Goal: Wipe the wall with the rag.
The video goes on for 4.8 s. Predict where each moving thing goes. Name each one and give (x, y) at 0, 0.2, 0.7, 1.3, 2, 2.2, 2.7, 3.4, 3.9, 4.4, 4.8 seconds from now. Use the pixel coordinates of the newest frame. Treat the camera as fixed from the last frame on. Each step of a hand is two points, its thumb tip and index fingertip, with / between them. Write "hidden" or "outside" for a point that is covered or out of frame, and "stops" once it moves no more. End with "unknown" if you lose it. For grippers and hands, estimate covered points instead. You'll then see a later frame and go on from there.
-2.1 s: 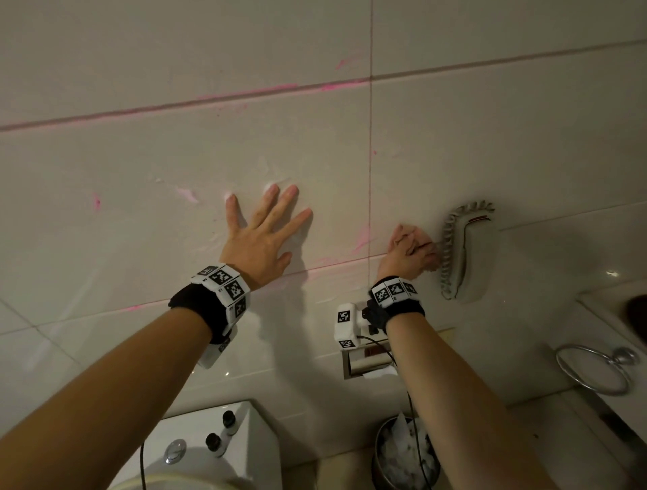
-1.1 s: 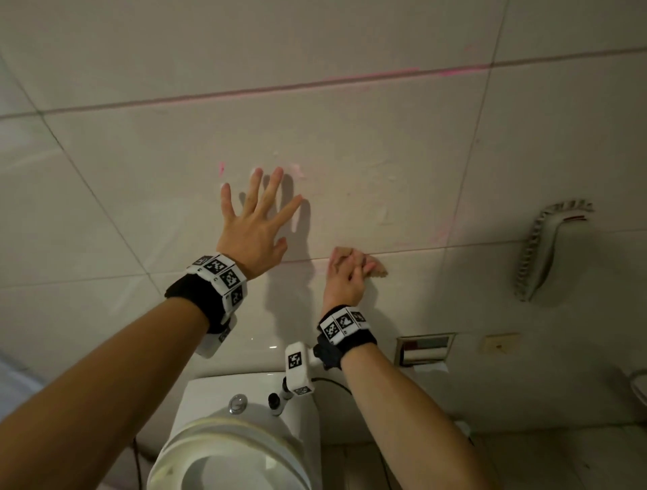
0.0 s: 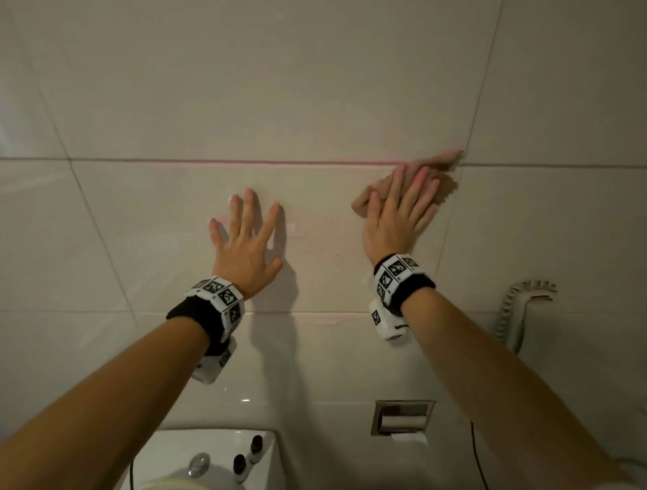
brown cloth rag: (407, 185) (347, 166) (234, 209) (245, 197) (426, 227) (459, 259) (412, 309) (340, 308) (212, 276) (208, 308) (236, 309)
left hand: (278, 263)/(273, 205) (249, 261)/(233, 203) (199, 271)/(172, 215) (193, 279)/(178, 227) (276, 283)/(288, 230) (290, 288)/(306, 237) (257, 303)/(269, 254) (212, 312)/(218, 265) (163, 325)/(155, 275) (173, 317)/(165, 272) (193, 318)/(186, 269)
right hand: (377, 192)/(402, 169) (315, 189)/(332, 155) (233, 248)/(212, 218) (235, 236)/(224, 200) (398, 240)/(423, 218) (432, 258)/(461, 250) (394, 295)/(417, 304) (333, 304)/(358, 294) (220, 312)/(196, 278) (219, 333)/(202, 321) (250, 332)/(229, 318)

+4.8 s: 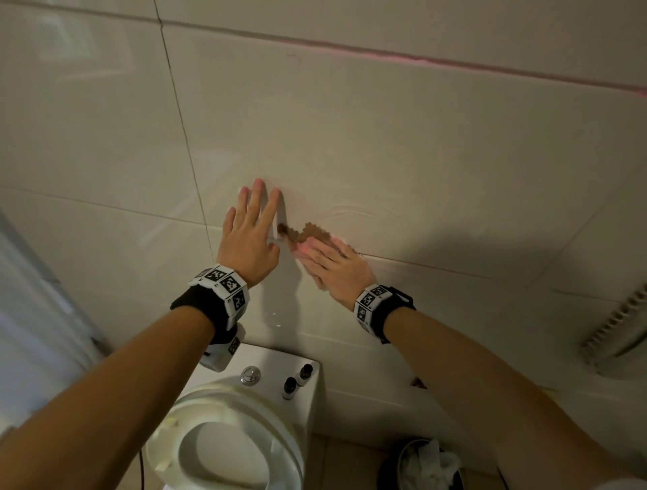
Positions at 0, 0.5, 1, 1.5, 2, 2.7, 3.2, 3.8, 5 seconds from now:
brown cloth rag: (311, 242) (378, 256) (493, 260) (474, 203) (313, 202) (429, 200) (579, 145) (405, 255) (461, 275)
left hand: (272, 243)/(272, 188) (332, 250)/(342, 194) (368, 259)/(386, 205) (349, 246)/(352, 183) (284, 238)/(275, 176) (354, 236)/(359, 170) (408, 244)/(425, 177) (345, 253)/(347, 190) (394, 265)/(412, 205)
right hand: (324, 269)/(302, 249) (399, 286)/(371, 268) (509, 298)/(483, 263) (464, 247)/(459, 203) (322, 235)/(301, 209) (425, 238)/(416, 206) (579, 191)/(556, 159) (423, 277)/(398, 249) (473, 296)/(449, 279)

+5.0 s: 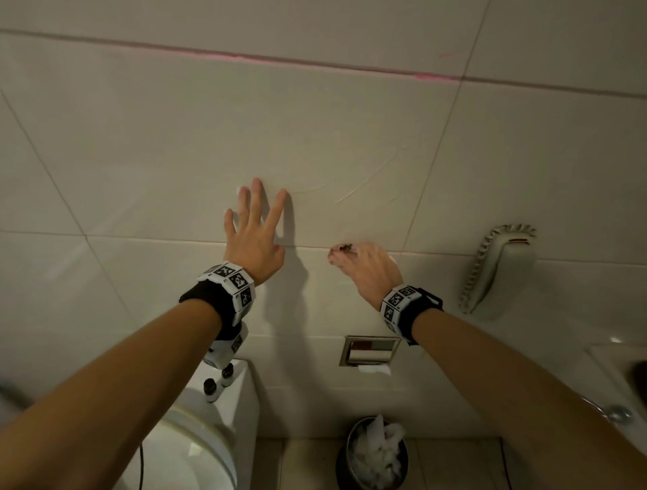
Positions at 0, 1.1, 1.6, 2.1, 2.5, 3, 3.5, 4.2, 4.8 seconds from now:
brown cloth rag: (345, 251) (423, 258) (440, 267) (469, 170) (468, 107) (432, 81) (450, 54) (452, 100) (402, 98)
left hand: (276, 248)/(279, 191) (334, 249)/(340, 187) (340, 249)/(346, 188) (358, 221)/(368, 157) (341, 174)/(351, 99) (332, 139)/(334, 55) (338, 137)/(336, 54) (344, 138)/(339, 53) (320, 131)/(309, 46)
right hand: (355, 267)/(337, 256) (429, 275)/(417, 248) (447, 280)/(438, 250) (474, 186)/(492, 149) (479, 118)/(496, 78) (443, 97)/(460, 56) (458, 68)/(469, 28) (447, 120)/(471, 74) (410, 118)/(409, 81)

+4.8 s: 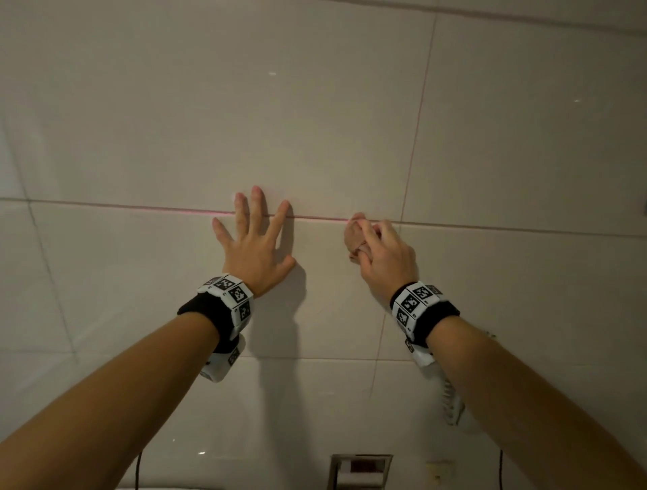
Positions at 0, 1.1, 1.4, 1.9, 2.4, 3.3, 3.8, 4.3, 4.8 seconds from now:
brown cloth rag: (356, 236) (209, 228) (176, 227) (105, 221) (100, 191) (106, 180) (129, 141) (65, 207) (100, 183)
left hand: (292, 260)/(283, 204) (140, 239)/(123, 189) (106, 239)/(97, 188) (56, 245)/(33, 184) (35, 243)/(3, 181) (57, 232)/(27, 169) (64, 218)/(26, 150) (16, 237)/outside (62, 217)/(19, 144)
right hand: (363, 251)/(361, 224) (225, 254)/(216, 220) (192, 250)/(182, 217) (120, 236)/(104, 200) (119, 199)/(92, 170) (101, 179)/(99, 151) (150, 160)/(120, 109) (71, 212)/(41, 206) (100, 183)/(84, 167)

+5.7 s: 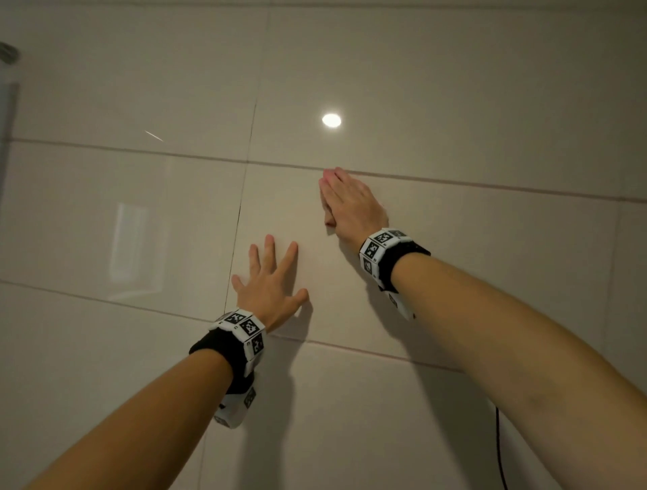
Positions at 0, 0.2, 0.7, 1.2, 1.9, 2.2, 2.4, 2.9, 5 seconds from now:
brown cloth rag: (330, 207) (337, 203) (410, 212) (525, 225) outside outside (635, 244) (597, 296) (639, 312)
left hand: (308, 290)/(293, 242) (316, 281)/(300, 236) (394, 276)/(378, 231) (500, 284)/(479, 242) (566, 289)/(553, 244) (580, 291)/(568, 246) (572, 294)/(565, 248) (571, 316)/(554, 270) (541, 332)/(544, 286)
right hand: (336, 212)/(323, 171) (345, 209)/(332, 169) (414, 226)/(407, 186) (535, 234)/(521, 195) outside outside outside/(629, 219) (610, 298)/(593, 267) outside

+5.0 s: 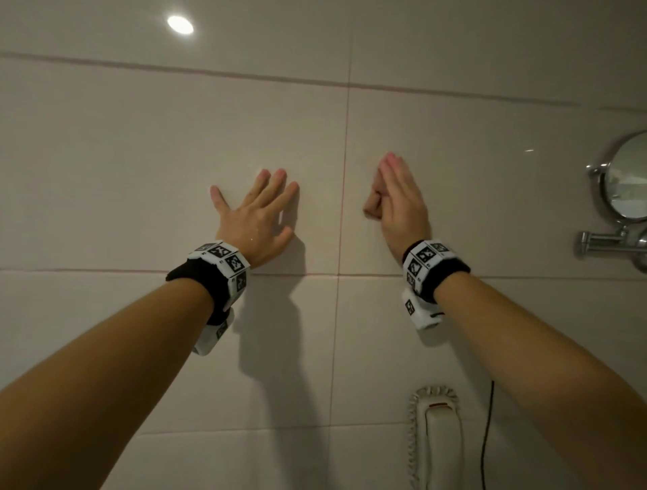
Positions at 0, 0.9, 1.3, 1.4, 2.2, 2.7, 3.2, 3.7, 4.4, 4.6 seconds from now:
brown cloth rag: (376, 196) (323, 298) (343, 299) (337, 301) (309, 303) (248, 303) (189, 300) (124, 300) (61, 298) (52, 298)
left hand: (289, 224)/(293, 181) (268, 254)/(284, 207) (268, 257)/(284, 209) (270, 257)/(284, 210) (240, 263)/(251, 219) (172, 274)/(181, 223) (101, 292)/(115, 231) (68, 300)/(56, 236) (10, 302)/outside outside
right hand: (394, 191)/(389, 159) (331, 308)/(322, 276) (352, 302)/(348, 273) (348, 301)/(344, 271) (309, 301)/(310, 275) (247, 300)/(249, 273) (189, 300)/(193, 272) (121, 299)/(128, 271) (51, 297)/(69, 274) (43, 298)/(61, 279)

